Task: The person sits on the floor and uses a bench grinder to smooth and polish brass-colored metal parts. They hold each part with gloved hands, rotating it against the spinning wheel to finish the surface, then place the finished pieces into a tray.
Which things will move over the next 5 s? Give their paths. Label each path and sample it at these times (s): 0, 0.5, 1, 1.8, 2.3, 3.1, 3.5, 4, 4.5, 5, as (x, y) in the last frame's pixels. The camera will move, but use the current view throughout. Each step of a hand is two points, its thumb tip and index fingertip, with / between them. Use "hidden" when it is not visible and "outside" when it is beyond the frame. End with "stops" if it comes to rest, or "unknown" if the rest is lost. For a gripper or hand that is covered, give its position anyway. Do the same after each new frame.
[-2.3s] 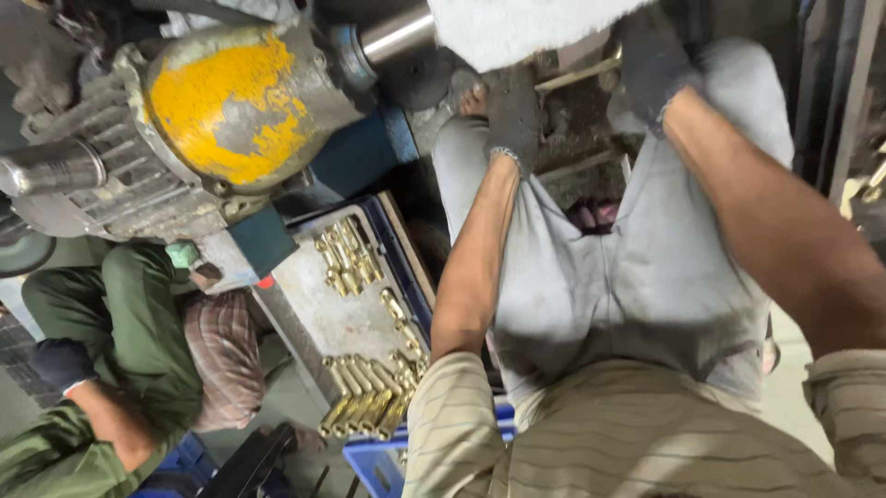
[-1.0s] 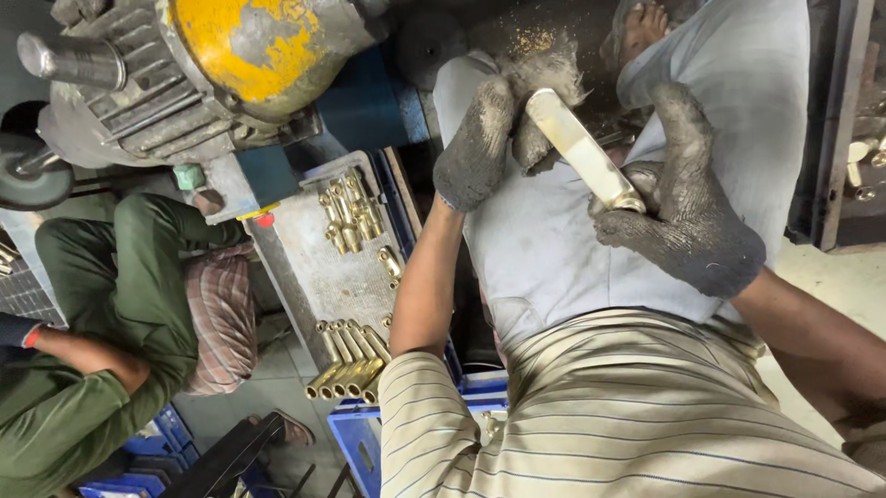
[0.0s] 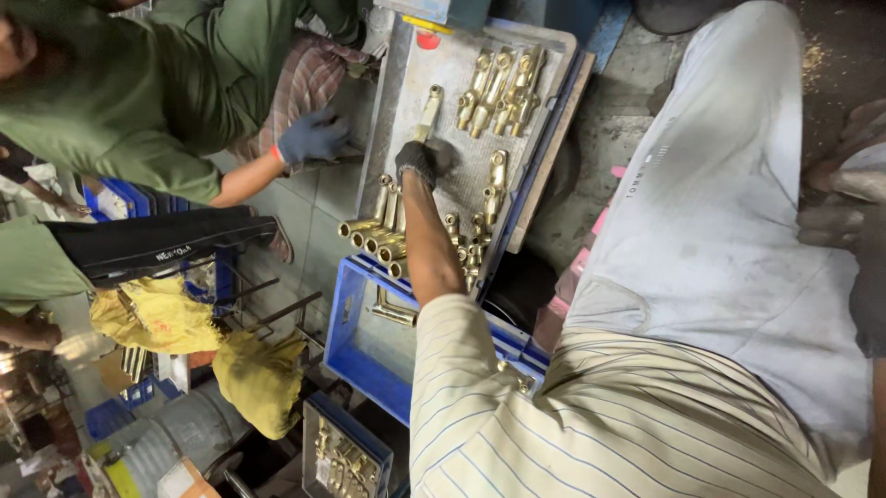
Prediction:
flat brass spout: (428, 116) (398, 164) stops
left hand: (416, 130)/(423, 133) (427, 146)/(456, 136) (786, 144)/(811, 115) (670, 58)/(741, 30) (673, 53)/(739, 35) (682, 42)/(757, 30) (772, 66)/(790, 83) (766, 64)/(794, 68) (879, 213)/outside (827, 120)/(849, 85)
right hand: (850, 220)/(826, 196) (863, 229)/(846, 209) outside outside outside outside outside outside outside outside

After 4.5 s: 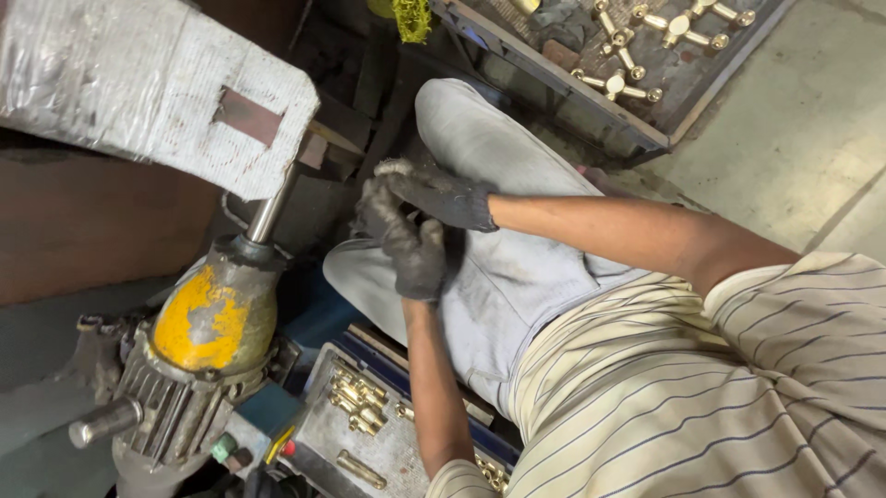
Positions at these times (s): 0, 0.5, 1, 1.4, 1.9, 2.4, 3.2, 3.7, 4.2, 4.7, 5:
left hand: (421, 215)/(381, 182) (373, 220)/(367, 200) (381, 234)/(378, 217) (425, 213)/(440, 222) (425, 223)/(421, 202) (344, 245)/(369, 231) (378, 246)/(380, 218) (416, 220)/(415, 197) (423, 213)/(419, 196) (415, 245)/(411, 222) (415, 241)/(410, 222)
right hand: (394, 180)/(377, 168) (403, 134)/(355, 178) (387, 164)/(384, 192) (381, 217)/(374, 212) (397, 201)/(390, 211) (415, 152)/(404, 163) (411, 128)/(401, 168) (421, 136)/(410, 168) (400, 169)/(403, 179) (397, 177)/(402, 187) (391, 192)/(400, 195)

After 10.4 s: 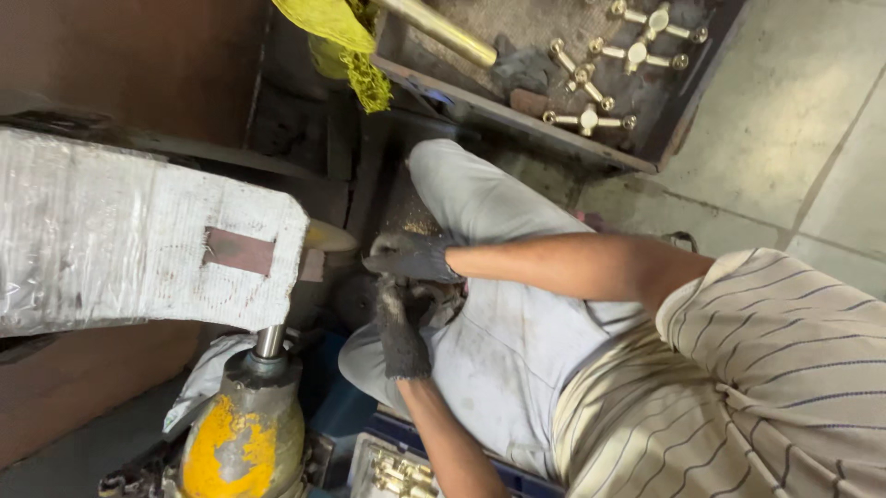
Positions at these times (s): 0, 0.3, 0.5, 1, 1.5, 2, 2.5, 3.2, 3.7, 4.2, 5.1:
cross-shaped brass faucet body: (580, 76) (580, 76) (580, 76) (580, 76) (580, 76) (580, 76) (580, 76) (580, 76) (580, 76) (597, 67) (564, 68)
left hand: (388, 291)/(393, 270) (385, 295)/(392, 273) (388, 293)/(392, 272) (395, 287)/(395, 268) (409, 301)/(402, 277) (403, 293)/(391, 279) (410, 298)/(392, 277) (418, 314)/(412, 284) (426, 301)/(415, 284) (435, 305)/(423, 284) (420, 297)/(415, 288)
right hand: (363, 261)/(374, 264) (367, 266)/(375, 265) (365, 270)/(372, 269) (377, 266)/(383, 267) (369, 262)/(383, 267) (365, 269)/(375, 271) (364, 268)/(376, 270) (570, 83)/(584, 72) (596, 97)/(607, 79) (622, 99)/(630, 85) (598, 107)/(584, 104)

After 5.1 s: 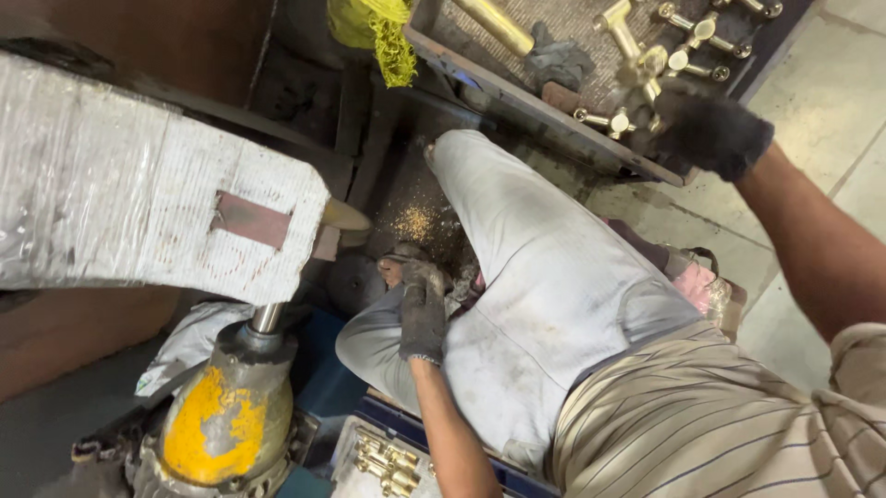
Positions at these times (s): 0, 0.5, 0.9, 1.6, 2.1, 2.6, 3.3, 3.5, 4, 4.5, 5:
cross-shaped brass faucet body: (641, 69) (331, 391) (307, 410) (313, 357) (287, 320) (338, 295) (265, 463) (309, 367) (313, 308) (321, 325) outside
left hand: (432, 288)/(426, 278) (379, 310)/(383, 278) (368, 321)/(377, 300) (384, 274)/(384, 261) (392, 245)/(392, 239) (390, 239)/(392, 235) (404, 295)/(393, 276) (394, 263)/(396, 251) (397, 238)/(396, 236) (390, 251)/(398, 244) (398, 293)/(395, 275)
right hand: (641, 118)/(626, 114) (473, 266)/(479, 278) (412, 304)/(390, 254) (404, 268)/(372, 246) (388, 248)/(385, 242) (394, 212)/(402, 204) (417, 297)/(392, 285) (419, 269)/(379, 254) (393, 239)/(393, 238) (403, 232)/(411, 223) (435, 349)/(408, 285)

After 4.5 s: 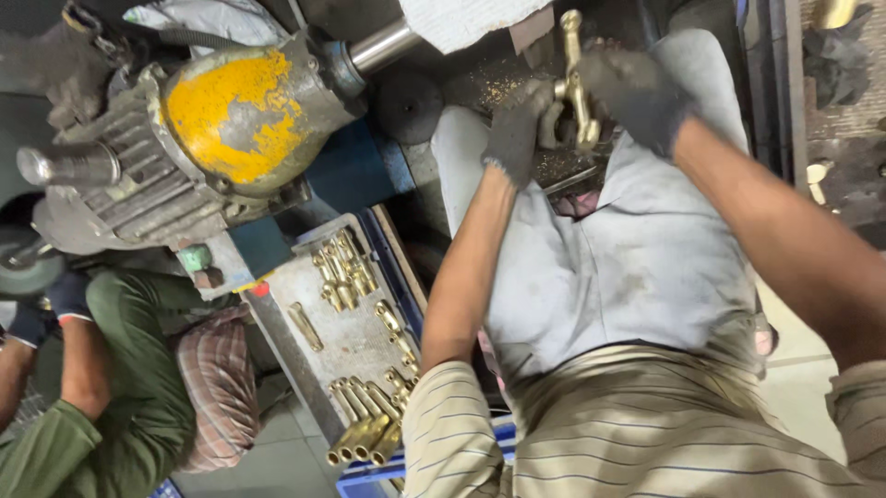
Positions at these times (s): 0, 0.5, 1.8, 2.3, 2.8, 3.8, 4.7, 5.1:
cross-shaped brass faucet body: (574, 86) (601, 172) (576, 87) (584, 81) (584, 126) (561, 76) (589, 154) (561, 118)
left hand: (549, 91)/(560, 92) (568, 134)/(579, 115) (555, 94)/(556, 83) (559, 85)/(570, 87) (545, 133)/(555, 114) (541, 82)/(544, 82) (542, 135)/(539, 125) (510, 109)/(507, 83)
right hand: (587, 83)/(590, 83) (565, 214)/(597, 135) (579, 88)/(573, 90) (585, 70)/(584, 81) (603, 139)/(603, 91) (573, 73)/(565, 85) (584, 190)/(595, 128) (575, 144)/(584, 137)

